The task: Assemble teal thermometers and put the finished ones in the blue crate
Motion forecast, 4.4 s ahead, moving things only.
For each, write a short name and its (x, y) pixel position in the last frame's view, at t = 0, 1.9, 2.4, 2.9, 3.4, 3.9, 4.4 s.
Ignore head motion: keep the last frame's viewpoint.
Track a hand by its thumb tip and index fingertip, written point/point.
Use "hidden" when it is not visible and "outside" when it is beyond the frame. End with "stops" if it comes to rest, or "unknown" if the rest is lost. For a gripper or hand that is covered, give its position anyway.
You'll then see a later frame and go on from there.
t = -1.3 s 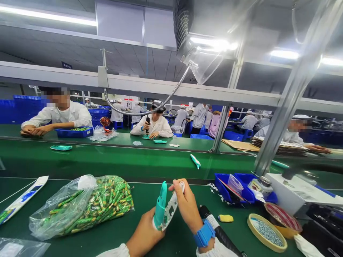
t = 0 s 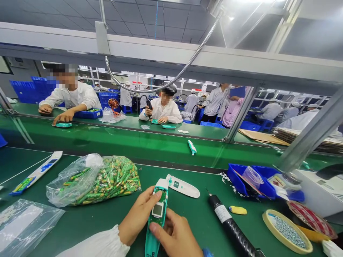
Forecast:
teal thermometer body: (156, 221) outside outside outside stops
left hand: (163, 190)/(165, 188) outside/(181, 233) outside/(179, 235) outside/(178, 253) outside outside outside
right hand: (151, 222)/(154, 222) outside outside outside outside outside outside

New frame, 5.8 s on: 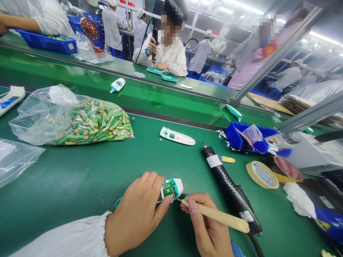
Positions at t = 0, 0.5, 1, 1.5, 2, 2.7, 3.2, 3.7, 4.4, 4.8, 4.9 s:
teal thermometer body: (162, 191) (162, 191) (162, 191) (162, 191) (162, 191) (158, 196) (157, 196) (159, 199) stops
wooden-handled pick tool: (215, 215) (214, 212) (212, 206) (215, 209) (213, 208) (212, 210) (205, 208) (218, 201) (205, 190) (203, 190) (201, 188)
left hand: (170, 193)/(166, 191) (169, 194)/(166, 190) (170, 193)/(166, 188) (169, 194)/(166, 189) (169, 194)/(166, 192) (161, 205)/(166, 186) (162, 202)/(165, 186) (163, 205)/(166, 191) (162, 206)/(166, 191) (158, 206)/(165, 190) (157, 205)/(165, 189)
right hand: (192, 203)/(185, 207) (191, 202)/(183, 207) (192, 200)/(184, 206) (193, 199)/(185, 206) (191, 199)/(184, 206) (187, 200)/(181, 205) (180, 201)/(175, 205) (188, 193)/(185, 199) (182, 185)/(180, 191) (179, 184)/(179, 195) (178, 184)/(178, 194)

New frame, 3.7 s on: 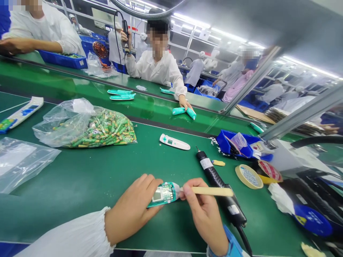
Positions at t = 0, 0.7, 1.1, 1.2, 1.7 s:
wooden-handled pick tool: (208, 191) (198, 185) (196, 184) (195, 182) (210, 191)
right hand: (184, 186)/(182, 192) (179, 181)/(178, 187) (176, 180)/(177, 189) (176, 180)/(176, 189) (190, 184)/(186, 188)

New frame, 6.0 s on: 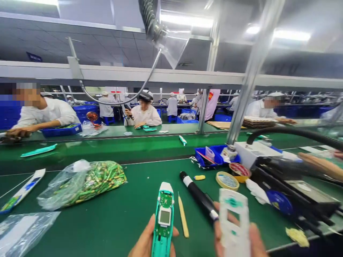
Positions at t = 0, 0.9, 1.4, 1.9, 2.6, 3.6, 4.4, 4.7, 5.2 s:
teal thermometer body: hidden hidden (148, 200) (144, 182) (146, 186) (139, 188) stops
white thermometer front cover: hidden hidden (152, 202) (147, 183) (150, 186) (140, 186) (137, 187) stops

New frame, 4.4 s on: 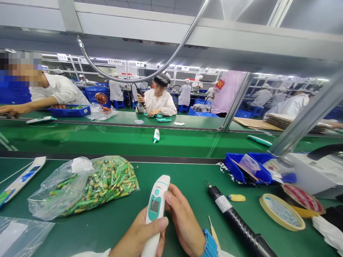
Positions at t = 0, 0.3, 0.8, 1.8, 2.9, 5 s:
teal thermometer body: (154, 214) (159, 217) (158, 218) (158, 220) (158, 220) hidden
white thermometer front cover: (155, 211) (154, 216) (154, 217) (154, 218) (158, 217) hidden
black electric screwdriver: (237, 223) (237, 223) (237, 223) (237, 223) (237, 223) outside
left hand: (167, 215)/(166, 217) (160, 228)/(166, 232) (160, 232)/(164, 236) (160, 234)/(164, 236) (171, 220)/(166, 219) unknown
right hand: (165, 190)/(160, 186) (164, 198)/(154, 187) (164, 200)/(155, 190) (163, 205)/(155, 196) (177, 180)/(153, 188) (327, 180)/(337, 185)

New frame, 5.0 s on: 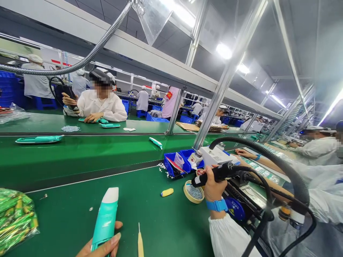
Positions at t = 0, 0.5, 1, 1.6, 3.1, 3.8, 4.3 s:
teal thermometer body: hidden hidden (101, 232) (98, 243) (86, 241) (91, 245) (94, 247)
black electric screwdriver: (217, 174) (216, 175) (223, 183) (184, 226) (178, 238) (171, 246) (153, 251)
right hand: (207, 164)/(211, 165) (206, 164)/(210, 165) (211, 171)/(219, 171) (186, 212)/(183, 207) (183, 228)/(178, 216) (172, 237)/(170, 223) (150, 243)/(151, 224)

